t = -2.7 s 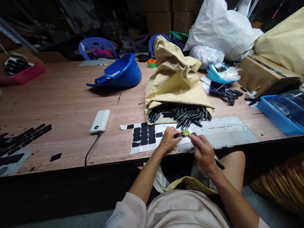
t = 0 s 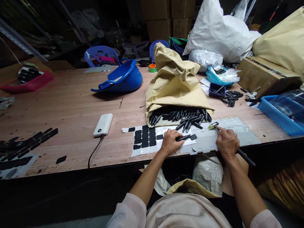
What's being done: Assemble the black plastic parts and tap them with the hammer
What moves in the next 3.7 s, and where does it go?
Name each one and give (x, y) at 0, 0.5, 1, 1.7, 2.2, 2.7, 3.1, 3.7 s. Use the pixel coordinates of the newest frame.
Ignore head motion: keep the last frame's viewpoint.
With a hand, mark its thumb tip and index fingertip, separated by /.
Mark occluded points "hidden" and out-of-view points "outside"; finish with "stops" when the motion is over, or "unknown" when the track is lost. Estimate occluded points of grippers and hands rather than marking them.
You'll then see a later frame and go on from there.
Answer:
small hammer with yellow-green face and black handle: (230, 142) (203, 149) (206, 151) (230, 144) (231, 144) (230, 144) (209, 150) (206, 152)
black plastic part: (184, 137) (183, 137) (183, 138) (189, 153) hidden hidden hidden hidden
black plastic part: hidden hidden hidden hidden (179, 127) (184, 138) stops
left hand: (182, 140)/(183, 138) (183, 140)/(184, 138) (183, 140)/(184, 137) (187, 156)/(187, 152) (178, 128)/(177, 126) (182, 141)/(181, 138) stops
right hand: (220, 132)/(218, 127) (192, 141)/(186, 135) (196, 141)/(190, 135) (220, 133)/(219, 129) (221, 133)/(219, 129) (221, 133)/(219, 129) (198, 140)/(193, 135) (196, 143)/(190, 138)

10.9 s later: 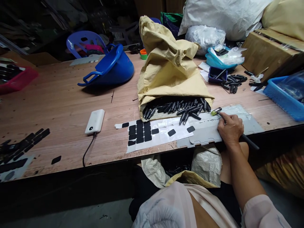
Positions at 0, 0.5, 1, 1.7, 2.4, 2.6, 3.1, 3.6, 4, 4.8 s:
handful of black plastic parts: (149, 113) (149, 113) (149, 113) (154, 110) (171, 110) (168, 114) (169, 110) stops

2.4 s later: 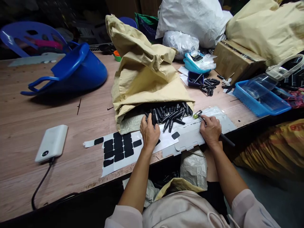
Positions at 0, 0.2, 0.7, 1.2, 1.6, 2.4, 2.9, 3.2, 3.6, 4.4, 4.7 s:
black plastic part: hidden hidden hidden (149, 131) (148, 133) (147, 134) (147, 133) (148, 133) (150, 134) (153, 135) (155, 135)
left hand: (156, 125)/(151, 114) (153, 129)/(145, 118) (149, 130)/(148, 131) (150, 133)/(148, 134) (148, 136)/(147, 136) (146, 137)/(147, 135) (146, 137)/(147, 134) (147, 136)/(148, 133) (149, 137)/(150, 133) (150, 138)/(152, 134) (153, 137)/(154, 134)

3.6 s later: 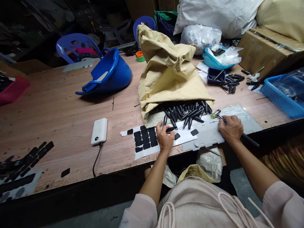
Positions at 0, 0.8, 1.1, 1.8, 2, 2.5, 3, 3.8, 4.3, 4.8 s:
small hammer with yellow-green face and black handle: (234, 128) (234, 129) (233, 129) (233, 128) (234, 128) (217, 145) (205, 152) (205, 153) (206, 152) (202, 153)
black plastic part: (171, 129) (174, 130) (175, 130) (186, 138) stops
left hand: (169, 132)/(170, 128) (171, 133)/(173, 129) (174, 132)/(175, 129) (186, 141)/(186, 135) (185, 140)/(185, 135) (185, 139)/(185, 136) (186, 139)/(186, 136) (185, 139)/(184, 137) stops
right hand: (221, 119)/(222, 117) (222, 120)/(222, 118) (222, 120)/(222, 118) (221, 119)/(221, 116) (223, 123)/(227, 119) (211, 144)/(212, 138) (200, 150)/(195, 139) (201, 151)/(195, 139) (201, 149)/(196, 138) (200, 152)/(192, 141)

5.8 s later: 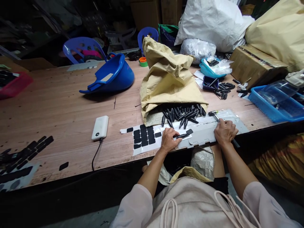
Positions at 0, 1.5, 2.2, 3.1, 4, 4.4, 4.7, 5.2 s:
small hammer with yellow-green face and black handle: (225, 129) (224, 129) (198, 147) (204, 147) (226, 126) stops
black plastic part: (163, 120) (180, 135) (180, 134) (182, 134) hidden hidden hidden hidden
black plastic part: (170, 124) (170, 124) (170, 124) (170, 124) (170, 124) (167, 123) (175, 132) (179, 135)
left hand: (180, 138)/(180, 136) (180, 137)/(180, 135) (181, 136)/(181, 134) (181, 137)/(182, 134) (184, 155)/(183, 147) (168, 125)/(166, 129) (173, 134)/(172, 134) (178, 136)/(178, 133)
right hand: (219, 123)/(219, 120) (218, 123)/(219, 122) (194, 143)/(190, 137) (199, 142)/(194, 135) (221, 122)/(221, 117) stops

